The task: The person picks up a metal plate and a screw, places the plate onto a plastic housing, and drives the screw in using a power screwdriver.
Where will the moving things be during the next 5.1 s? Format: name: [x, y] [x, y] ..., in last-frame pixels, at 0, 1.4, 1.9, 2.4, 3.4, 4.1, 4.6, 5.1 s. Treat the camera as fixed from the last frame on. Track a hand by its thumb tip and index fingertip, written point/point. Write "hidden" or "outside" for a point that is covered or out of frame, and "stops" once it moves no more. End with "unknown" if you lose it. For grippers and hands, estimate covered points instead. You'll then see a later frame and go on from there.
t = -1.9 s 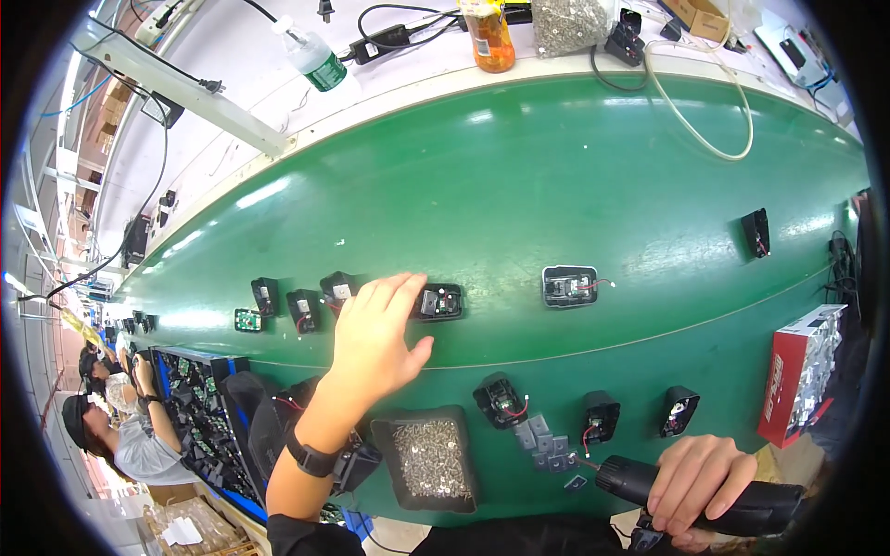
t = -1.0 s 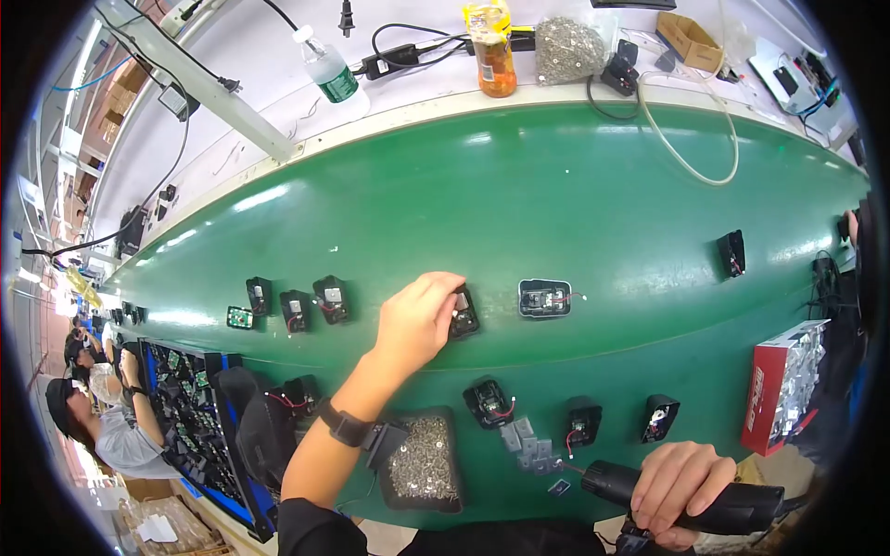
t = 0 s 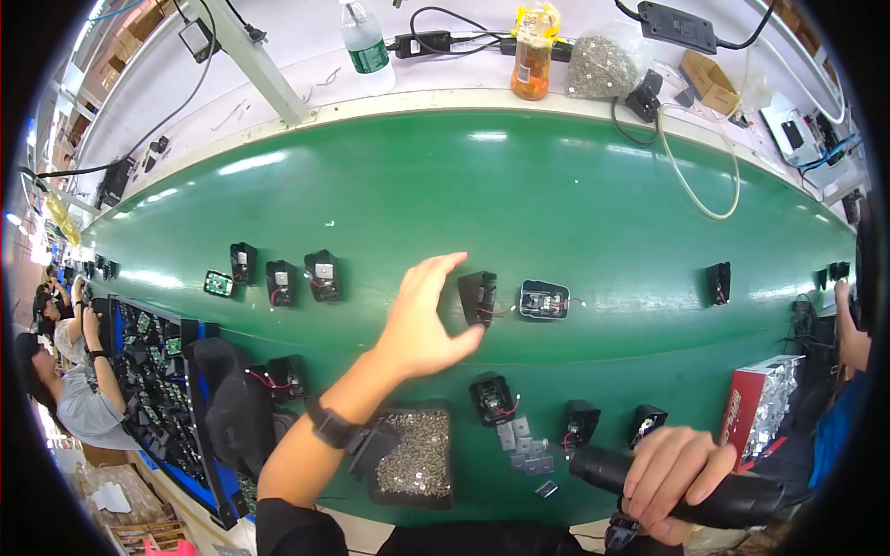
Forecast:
black power screwdriver: [679, 488] [530, 282] [530, 281] [518, 266] [508, 240] [741, 473] [738, 528] [731, 530]
black plastic housing: [478, 297] [484, 289] [484, 284] [484, 281] [479, 283] [442, 283] stops
small metal plate: hidden [472, 278] [472, 273] [474, 272] [474, 275] [443, 277] stops
small screw: hidden hidden hidden hidden hidden hidden [524, 506] [553, 516]
left hand: [475, 325]/[465, 260] [477, 320]/[476, 252] [478, 318]/[475, 250] [480, 317]/[476, 248] [478, 321]/[477, 252] [448, 476]/[455, 467] [511, 508]/[516, 500] [536, 517]/[550, 508]
right hand: [643, 524]/[698, 487] [500, 334]/[543, 242] [502, 335]/[551, 239] [492, 325]/[536, 222] [489, 311]/[524, 194] [685, 522]/[731, 460] unknown

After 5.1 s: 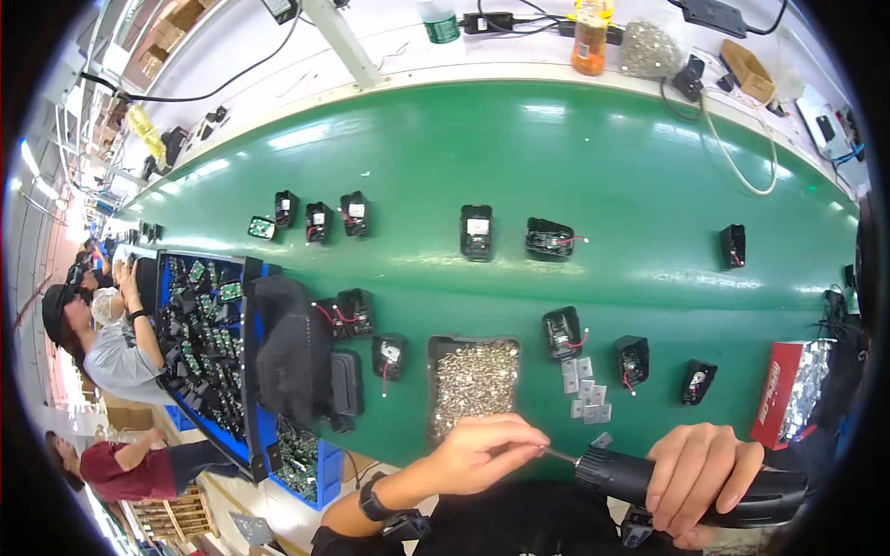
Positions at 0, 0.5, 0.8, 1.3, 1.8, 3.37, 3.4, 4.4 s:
black power screwdriver: [690, 488] [653, 495] [657, 494] [723, 445] [747, 293] [708, 278] [707, 280] [682, 436]
black plastic housing: [388, 356] [388, 356] [385, 349] [441, 314] [637, 259] [631, 246] stops
small screw: [544, 448] [503, 437] [510, 434] [608, 332] [672, 235] hidden hidden hidden
left hand: [530, 447]/[542, 439] [506, 444]/[521, 421] [396, 392]/[401, 356] [453, 345]/[447, 282] [611, 292]/[650, 231] [615, 277]/[643, 217] [616, 276]/[644, 217] [538, 390]/[558, 365]
right hand: [660, 538]/[721, 497] outside/[684, 523] [627, 540]/[681, 512] [689, 496]/[756, 455] [708, 307]/[747, 265] [665, 290]/[691, 256] [664, 291]/[690, 258] [648, 445]/[671, 428]

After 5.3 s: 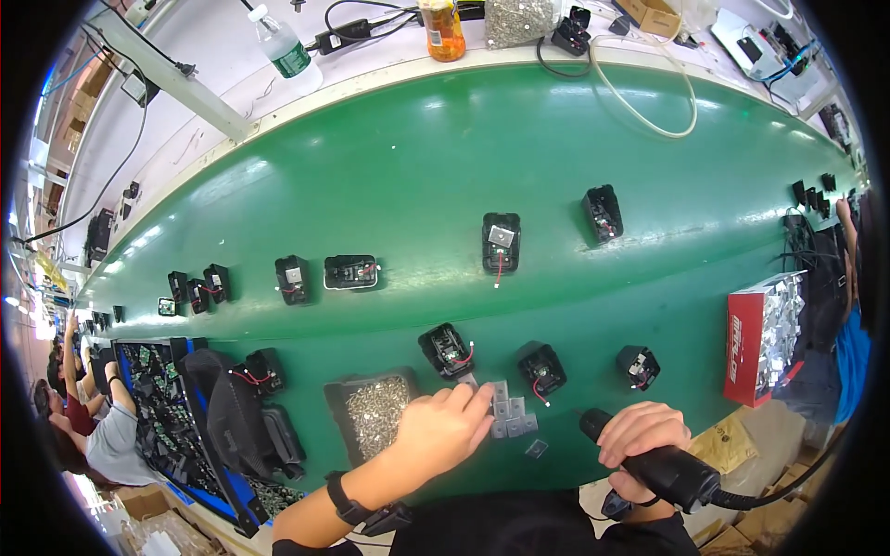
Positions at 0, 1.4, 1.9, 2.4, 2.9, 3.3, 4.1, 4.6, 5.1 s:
black power screwdriver: [654, 459] [668, 442] [672, 448] [664, 451] [666, 449] [660, 458] [655, 454] [664, 454] [662, 461]
black plastic housing with shiny rim: [350, 271] [350, 271] [350, 271] [350, 271] [347, 274] [546, 252] [518, 256] stops
small metal plate: [495, 392] [513, 375] [330, 284] hidden hidden hidden [477, 282] [486, 270] [494, 258]
left hand: [487, 417]/[488, 385] [499, 383]/[500, 367] [328, 296]/[312, 272] [371, 297]/[312, 269] [360, 297]/[310, 258] [517, 295]/[526, 224] [497, 299]/[504, 266] [491, 317]/[512, 284] [490, 271]/[501, 255]
right hand: [605, 476]/[632, 449] [625, 466]/[656, 431] [630, 470]/[660, 430] [617, 469]/[645, 437] [618, 467]/[644, 439] [613, 471]/[639, 444] [612, 471]/[635, 444] [618, 468]/[639, 443] [619, 471]/[635, 450]

